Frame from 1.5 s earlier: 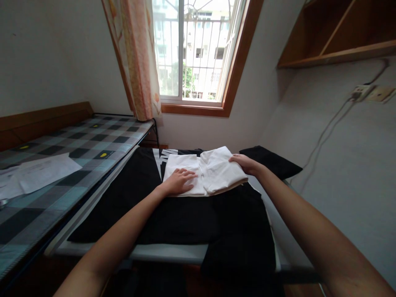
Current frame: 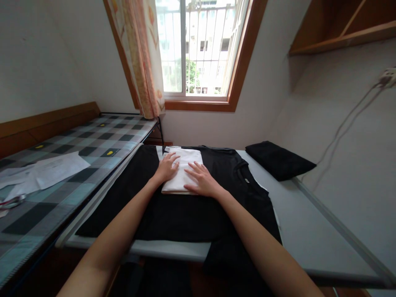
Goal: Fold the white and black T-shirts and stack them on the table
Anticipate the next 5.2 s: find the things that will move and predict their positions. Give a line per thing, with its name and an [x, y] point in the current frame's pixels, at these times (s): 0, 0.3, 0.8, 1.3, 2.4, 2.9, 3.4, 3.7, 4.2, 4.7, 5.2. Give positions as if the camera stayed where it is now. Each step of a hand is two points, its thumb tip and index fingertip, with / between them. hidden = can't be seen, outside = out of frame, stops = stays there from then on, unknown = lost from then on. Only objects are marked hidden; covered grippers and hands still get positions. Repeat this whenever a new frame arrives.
white T-shirt: [184, 171] [184, 171] [184, 171] [184, 171] [184, 171] [184, 171] [186, 171] [184, 167] [197, 164] stops
left hand: [178, 163]/[180, 157] [178, 164]/[180, 159] [172, 161]/[169, 156] [174, 163]/[169, 158] [174, 161]/[171, 157] [171, 162]/[169, 164] [176, 161]/[172, 160] [178, 155]/[175, 150] [198, 172]/[203, 170] [174, 161]/[172, 161] [174, 161]/[174, 159]
right hand: [185, 187]/[184, 171] [187, 196]/[183, 175] [195, 187]/[192, 189] [195, 192]/[192, 189] [186, 185]/[187, 172] [187, 182]/[187, 171] [203, 167]/[200, 164] [211, 164]/[210, 159] [234, 158]/[235, 152] [219, 167]/[222, 167] [220, 161]/[219, 156]

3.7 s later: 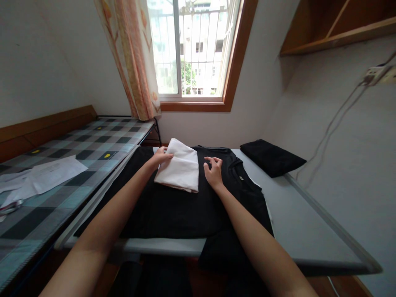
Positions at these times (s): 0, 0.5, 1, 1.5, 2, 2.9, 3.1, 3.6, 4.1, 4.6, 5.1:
white T-shirt: [179, 167] [193, 164] [192, 164] [191, 163] [191, 164] [190, 163] [190, 163] [190, 165] [190, 163] [181, 164] [279, 151]
left hand: [173, 156]/[171, 151] [193, 171]/[198, 170] [170, 162]/[168, 162] [170, 162]/[170, 160] [175, 168]/[176, 164] [180, 170]/[179, 171] [180, 170]/[180, 169] [171, 158]/[172, 166] [183, 179]/[183, 169] [166, 157]/[172, 158] [173, 161]/[175, 166]
right hand: [206, 163]/[204, 158] [228, 156]/[228, 151] [213, 166]/[216, 165] [214, 160]/[214, 156] [206, 171]/[206, 168] [201, 167]/[205, 171] [195, 167]/[195, 162] [192, 181]/[193, 168] [189, 174]/[187, 171] [201, 159]/[194, 155] [266, 130]/[268, 135]

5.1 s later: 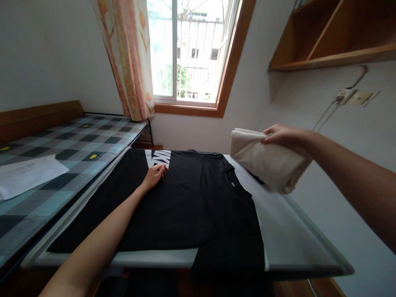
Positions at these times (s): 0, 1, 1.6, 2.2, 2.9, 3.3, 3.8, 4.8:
white T-shirt: [269, 160] [263, 160] [261, 161] stops
left hand: [166, 165]/[168, 171] [173, 174]/[172, 177] stops
right hand: [257, 139]/[259, 143] [244, 164]/[246, 156] [239, 164]/[240, 156] [203, 171]/[207, 164] [205, 175]/[206, 168] [205, 175]/[207, 168] unknown

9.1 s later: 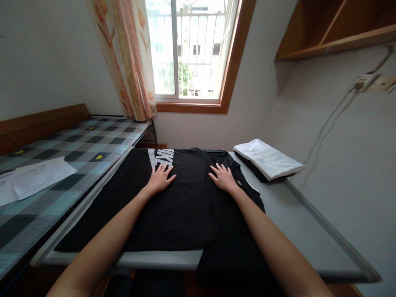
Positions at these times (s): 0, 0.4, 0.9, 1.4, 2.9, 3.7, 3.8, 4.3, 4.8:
black Nike T-shirt: [183, 200] [183, 200] [183, 202] [185, 191] [184, 185] [182, 181] stops
right hand: [209, 174]/[210, 167] [219, 171]/[222, 165] [200, 178]/[207, 168] [201, 170]/[206, 162] [220, 180]/[222, 170] [217, 178]/[218, 169] [218, 177]/[219, 170] [219, 176]/[221, 169] [221, 176]/[221, 174]

